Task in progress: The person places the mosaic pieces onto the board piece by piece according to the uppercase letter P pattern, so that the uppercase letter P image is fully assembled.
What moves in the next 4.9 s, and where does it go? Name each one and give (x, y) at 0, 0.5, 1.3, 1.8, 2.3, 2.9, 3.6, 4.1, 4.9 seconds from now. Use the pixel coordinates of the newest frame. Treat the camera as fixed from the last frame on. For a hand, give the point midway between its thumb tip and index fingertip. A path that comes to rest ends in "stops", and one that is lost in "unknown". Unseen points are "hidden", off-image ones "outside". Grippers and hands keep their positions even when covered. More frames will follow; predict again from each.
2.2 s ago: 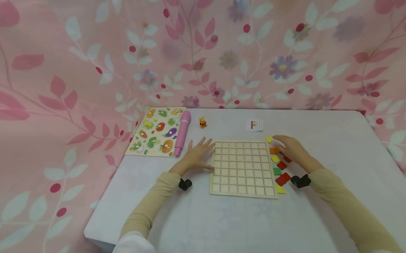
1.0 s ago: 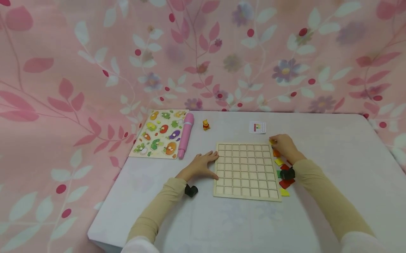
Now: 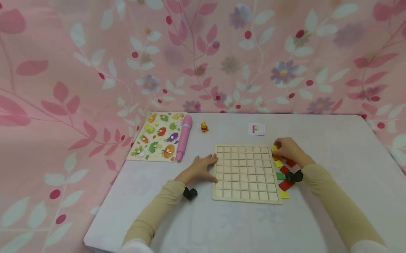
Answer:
yellow square mosaic tile: (274, 148) (275, 146) (260, 149) (253, 153) (251, 155) stops
right hand: (273, 149) (273, 148) (259, 151) (253, 156) (252, 158) (252, 157) (248, 155) (247, 156) (265, 143)

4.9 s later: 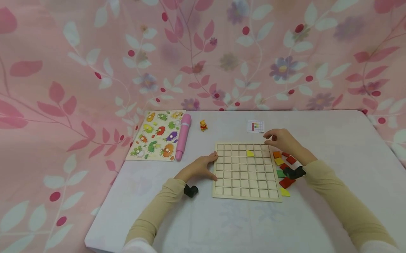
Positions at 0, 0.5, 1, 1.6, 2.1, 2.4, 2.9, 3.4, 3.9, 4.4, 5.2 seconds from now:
orange square mosaic tile: (277, 154) (277, 154) (277, 154) (277, 155) (277, 155) (279, 154) (276, 150) (267, 145) (261, 145) (252, 146) (253, 148)
right hand: (264, 141) (275, 146) (277, 151) (278, 155) (278, 155) (278, 156) (274, 152) (266, 147) (259, 147) (251, 148) (253, 148)

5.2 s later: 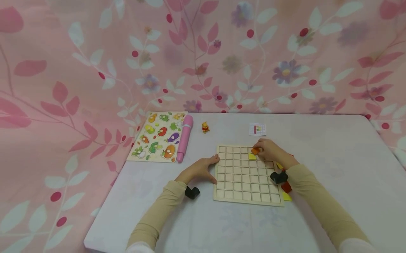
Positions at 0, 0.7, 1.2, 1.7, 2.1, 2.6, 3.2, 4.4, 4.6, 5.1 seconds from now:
orange square mosaic tile: (255, 151) (245, 155) stops
red square mosaic tile: hidden (289, 156) (289, 156) (289, 156) (289, 156) (289, 156) (289, 156) (273, 147) (270, 145) (260, 144)
right hand: (255, 151) (244, 157) (252, 151) (282, 143) (287, 148) (289, 156) (288, 159) (272, 149) (269, 147) (258, 146)

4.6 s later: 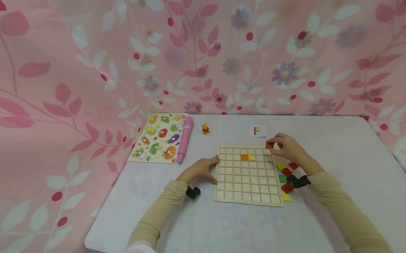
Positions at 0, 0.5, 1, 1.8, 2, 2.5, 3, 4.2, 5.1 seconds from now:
red square mosaic tile: (270, 145) (260, 145) (250, 149) (240, 154) (239, 155) stops
right hand: (269, 148) (258, 147) (247, 151) (237, 155) (236, 156) (236, 158) (235, 158) (241, 149) (276, 143)

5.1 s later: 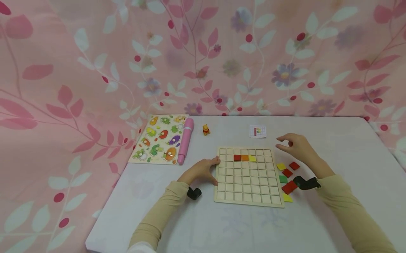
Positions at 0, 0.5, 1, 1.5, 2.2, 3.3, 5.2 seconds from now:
red square mosaic tile: (294, 166) (294, 166) (293, 166) (293, 165) (291, 159) (268, 151) (239, 163)
right hand: (277, 144) (290, 156) (293, 170) (294, 169) (289, 163) (267, 154) (238, 163)

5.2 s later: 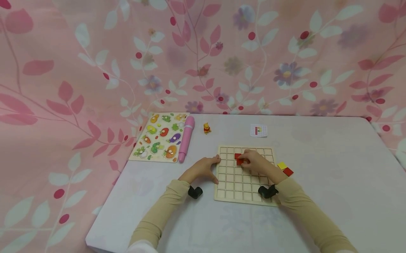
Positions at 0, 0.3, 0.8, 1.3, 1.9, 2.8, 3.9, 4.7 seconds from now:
right hand: (239, 162) (238, 164) (237, 164) (237, 164) (239, 161) (281, 151) (288, 172) (288, 173)

